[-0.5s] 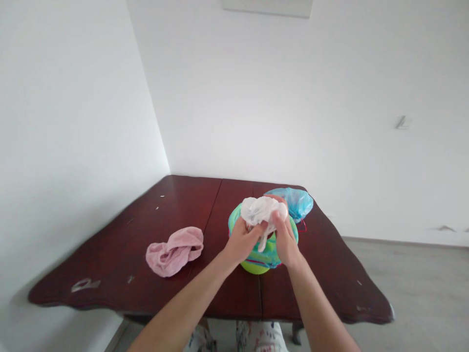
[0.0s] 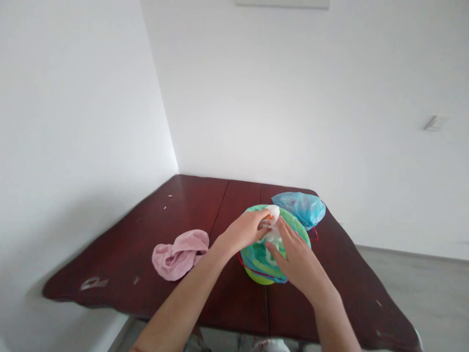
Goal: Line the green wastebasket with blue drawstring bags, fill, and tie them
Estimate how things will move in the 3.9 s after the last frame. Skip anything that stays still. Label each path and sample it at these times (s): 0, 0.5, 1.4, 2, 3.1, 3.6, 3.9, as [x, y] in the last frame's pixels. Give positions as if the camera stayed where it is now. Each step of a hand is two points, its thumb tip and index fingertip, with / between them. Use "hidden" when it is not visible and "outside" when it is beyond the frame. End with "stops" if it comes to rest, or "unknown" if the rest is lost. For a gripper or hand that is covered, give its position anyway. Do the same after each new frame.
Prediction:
crumpled white and orange plastic bag: [270, 222] [266, 242] stops
blue drawstring bag: [270, 247] [270, 247] [270, 247] [280, 250] [275, 251] [274, 242] [273, 240]
right hand: [267, 242]/[271, 218] [299, 246]/[292, 243] [283, 282]/[295, 273] [300, 275]/[297, 276] [317, 252]/[313, 250] [290, 270]/[290, 254] [286, 263]/[284, 258]

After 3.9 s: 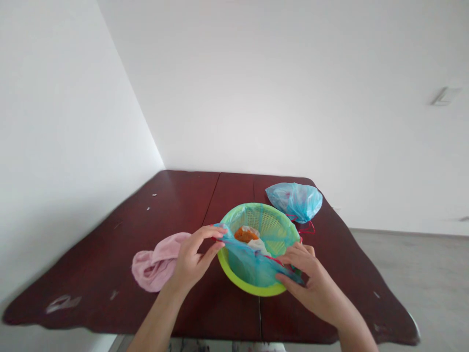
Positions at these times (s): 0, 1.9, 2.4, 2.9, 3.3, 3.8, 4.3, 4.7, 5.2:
crumpled white and orange plastic bag: [250, 240] [252, 245] [250, 245] [248, 245] [250, 257] [249, 256] hidden hidden hidden
blue drawstring bag: [258, 254] [261, 256] [263, 257] [260, 251] [270, 264] [265, 260] [264, 272] [258, 263] [268, 273]
right hand: [277, 272]/[274, 268] [340, 280]/[334, 274] [358, 270]/[354, 262] [329, 269]/[332, 254] [342, 262]/[337, 270] [323, 263]/[312, 291] [279, 258]/[286, 291] [323, 253]/[335, 281] [349, 292]/[340, 311]

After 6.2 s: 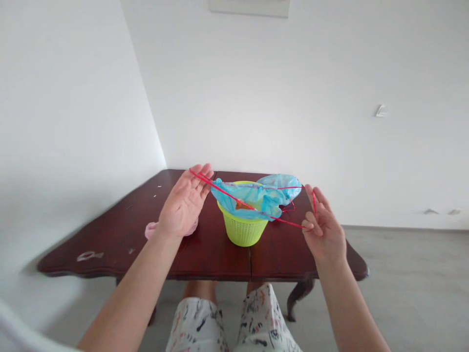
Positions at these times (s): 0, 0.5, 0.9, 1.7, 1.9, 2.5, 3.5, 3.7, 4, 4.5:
left hand: [192, 180]/[201, 170] [276, 178]/[269, 165] [253, 143]/[254, 161] [249, 163]/[257, 168] [245, 170]/[255, 163] [247, 163]/[247, 179] [248, 162]/[249, 175] [246, 164]/[251, 167] [249, 189]/[266, 180] [250, 199]/[247, 185]
right hand: [317, 206]/[317, 191] [255, 153]/[251, 152] [248, 151]/[247, 137] [246, 184]/[244, 189] [245, 180]/[246, 188] [252, 169]/[247, 178] [260, 179]/[251, 173] [252, 167]/[244, 181] [249, 166]/[247, 174] unknown

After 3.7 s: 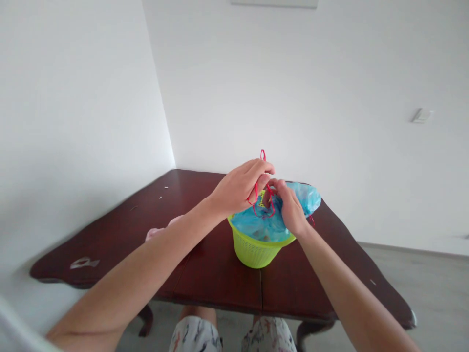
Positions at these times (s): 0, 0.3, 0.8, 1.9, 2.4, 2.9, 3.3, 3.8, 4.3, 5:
blue drawstring bag: [262, 223] [269, 226] [275, 219] [253, 217] [261, 220] [284, 141] [273, 180] [260, 184] [248, 187] [248, 187]
pink towel: [168, 230] [168, 230] [168, 230] [168, 230] [168, 230] [168, 230] [168, 230] [168, 230] [168, 230] [195, 245]
left hand: [272, 176]/[275, 179] [274, 211]/[297, 199] [271, 218]/[266, 199] [257, 194]/[254, 193] [219, 204]/[224, 205] [220, 228]/[223, 229] [225, 231]/[228, 234] [230, 235]/[232, 239] [205, 231]/[207, 229] [194, 255]/[193, 242]
right hand: [276, 179]/[262, 194] [271, 177]/[266, 185] unknown

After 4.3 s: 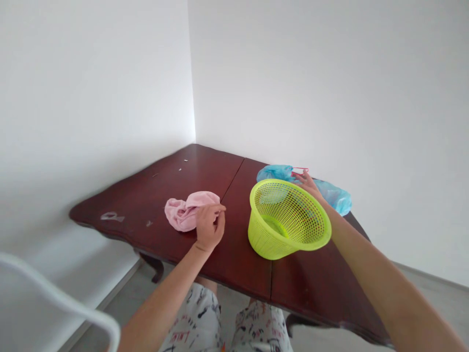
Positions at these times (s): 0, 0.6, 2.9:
pink towel: [189, 211] [211, 224] [294, 218]
left hand: [223, 212]/[224, 210] [208, 231]/[208, 219] [273, 241]/[254, 205]
right hand: [296, 177]/[296, 169] [311, 304]/[312, 292] [279, 222]/[275, 219]

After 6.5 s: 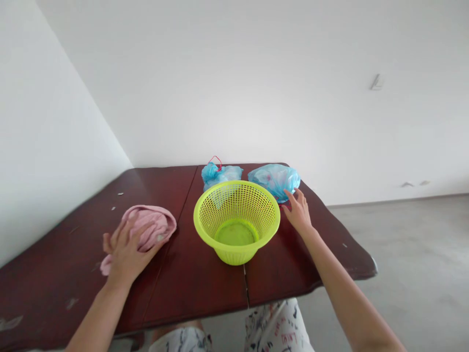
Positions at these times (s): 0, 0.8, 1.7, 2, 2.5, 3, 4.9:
blue drawstring bag: [276, 181] [251, 172] [240, 174] [233, 176] [232, 175] [237, 177] [232, 174]
left hand: [161, 236]/[151, 231] [199, 168]/[222, 181] [234, 172]/[230, 171] [223, 166]/[223, 166] [220, 162]/[221, 174] [235, 170]/[231, 174] unknown
right hand: [286, 205]/[285, 193] [252, 147]/[254, 160] [233, 168]/[238, 174] [237, 163]/[245, 173] [238, 163]/[238, 168] [231, 170]/[237, 170] [253, 156]/[257, 161]

